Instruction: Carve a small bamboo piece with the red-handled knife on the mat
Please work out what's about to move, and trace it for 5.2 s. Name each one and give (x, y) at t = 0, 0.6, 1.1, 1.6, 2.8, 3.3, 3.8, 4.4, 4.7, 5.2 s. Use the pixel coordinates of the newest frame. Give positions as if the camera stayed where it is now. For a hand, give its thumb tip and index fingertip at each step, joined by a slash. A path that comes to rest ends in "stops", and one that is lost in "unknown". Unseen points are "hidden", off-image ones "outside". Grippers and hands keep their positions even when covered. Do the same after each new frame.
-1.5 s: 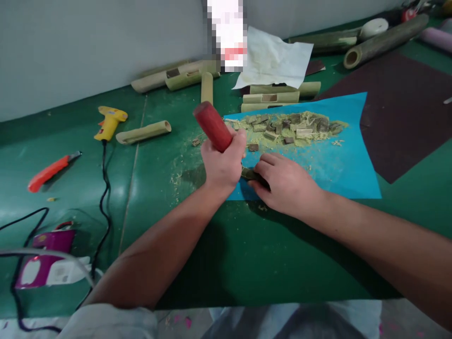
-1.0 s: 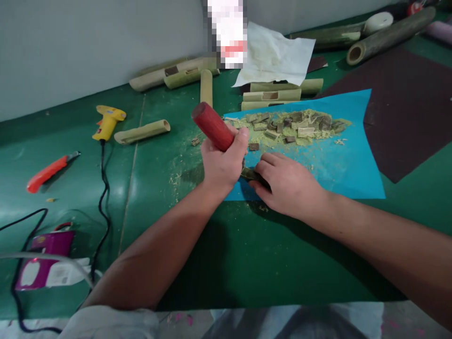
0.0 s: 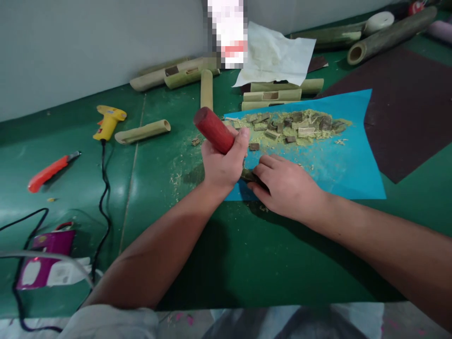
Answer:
red-handled carving knife: (219, 137) (220, 139) (218, 136) (214, 131) (218, 138) (211, 138) (222, 153) (230, 158) (226, 152) (230, 146)
small dark green bamboo piece: (251, 176) (251, 176) (250, 176) (249, 175) (250, 177) (252, 177) (258, 180) stops
left hand: (255, 120)/(243, 152) (256, 124)/(243, 151) (252, 122)/(241, 149) (248, 115)/(236, 152) (256, 128)/(243, 153) (243, 123)/(239, 154) (262, 141)/(251, 165) (266, 146)/(253, 167) (263, 140)/(250, 165) (268, 135)/(252, 160)
right hand: (250, 182)/(254, 183) (250, 183)/(254, 183) (250, 183)/(254, 183) (252, 183)/(255, 183) (250, 184)/(253, 183) (256, 183)/(260, 180) (257, 184)/(265, 182) (259, 181)/(262, 178) stops

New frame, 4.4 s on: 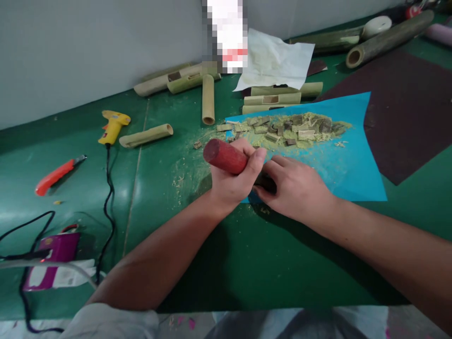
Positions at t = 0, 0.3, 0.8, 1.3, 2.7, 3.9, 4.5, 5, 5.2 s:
red-handled carving knife: (231, 161) (228, 156) (231, 150) (237, 150) (239, 147) (234, 137) (232, 143) (226, 141) (233, 146)
left hand: (266, 149)/(254, 170) (264, 143)/(251, 168) (268, 139)/(253, 163) (268, 143)/(257, 163) (261, 150)/(250, 167) (261, 144)/(245, 165) (263, 138)/(249, 160) (256, 140)/(243, 164) (264, 138)/(251, 163)
right hand: (260, 184)/(263, 180) (259, 184)/(264, 182) (260, 187)/(262, 183) (261, 184)/(262, 181) (251, 190)/(253, 185) stops

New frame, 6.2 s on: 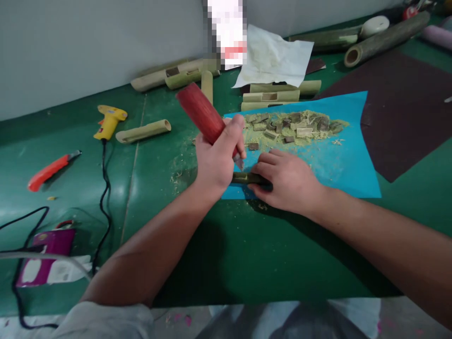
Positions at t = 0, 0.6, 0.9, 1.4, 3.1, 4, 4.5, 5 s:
red-handled carving knife: (208, 122) (200, 174) (212, 184) (221, 192) (211, 197) (214, 195) (212, 195) (210, 196)
small dark green bamboo piece: (249, 179) (247, 189) (257, 181) (260, 175) (251, 181) (252, 181) (247, 186) (250, 183)
left hand: (246, 114)/(238, 154) (237, 156)/(237, 164) (253, 171)/(251, 177) (259, 175)/(258, 183) (252, 189)/(249, 185) (251, 177)/(252, 188) unknown
right hand: (253, 183)/(256, 181) (268, 177)/(258, 176) (266, 175)/(258, 174) (265, 178)/(257, 176) (247, 191)/(246, 180) stops

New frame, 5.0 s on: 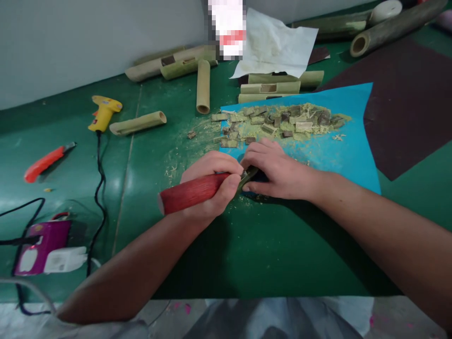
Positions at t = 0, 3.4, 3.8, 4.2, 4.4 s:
red-handled carving knife: (201, 191) (183, 198) (179, 201) (182, 200) (185, 199)
small dark green bamboo piece: (245, 179) (239, 185) stops
left hand: (241, 176)/(242, 179) (227, 178)/(229, 190) (224, 179)/(226, 192) (228, 180)/(229, 191) (229, 179)/(231, 190)

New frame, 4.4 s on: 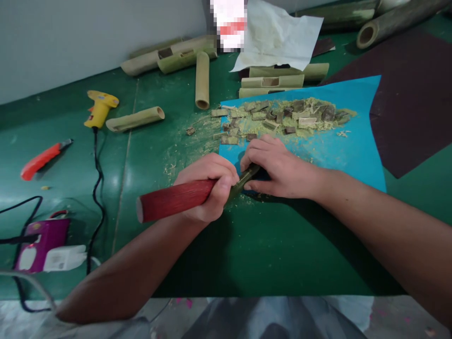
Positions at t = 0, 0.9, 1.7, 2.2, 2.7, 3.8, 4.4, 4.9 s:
red-handled carving knife: (184, 198) (179, 200) (182, 199) (182, 198) hidden (184, 193) (202, 186) (204, 187)
small dark green bamboo piece: (241, 183) (239, 183) (240, 183) (240, 183) (239, 183) (239, 183) (247, 175) (250, 173)

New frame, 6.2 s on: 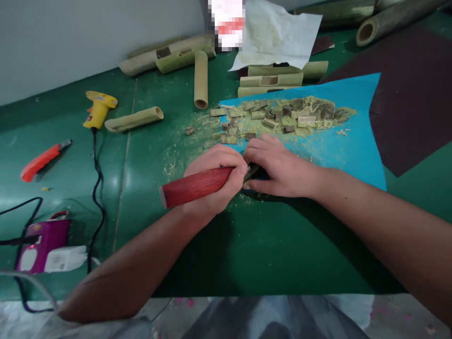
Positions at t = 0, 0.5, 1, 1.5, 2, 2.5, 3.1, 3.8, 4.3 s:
red-handled carving knife: (203, 185) (190, 190) (193, 180) (197, 170) (207, 177) (215, 167) (238, 121) (226, 126) (211, 122)
small dark green bamboo piece: (249, 173) (242, 180) (238, 185) (250, 169) (256, 171) (257, 172) (257, 167) (254, 168) (250, 168)
left hand: (245, 165)/(247, 177) (237, 172)/(231, 186) unknown
right hand: (242, 184)/(246, 173) (243, 185)/(243, 174) (252, 181)/(247, 172) (249, 177)/(254, 168) (247, 175)/(255, 174) (249, 177)/(252, 170) (251, 170)/(254, 164) (250, 174)/(252, 167) (248, 175)/(252, 170)

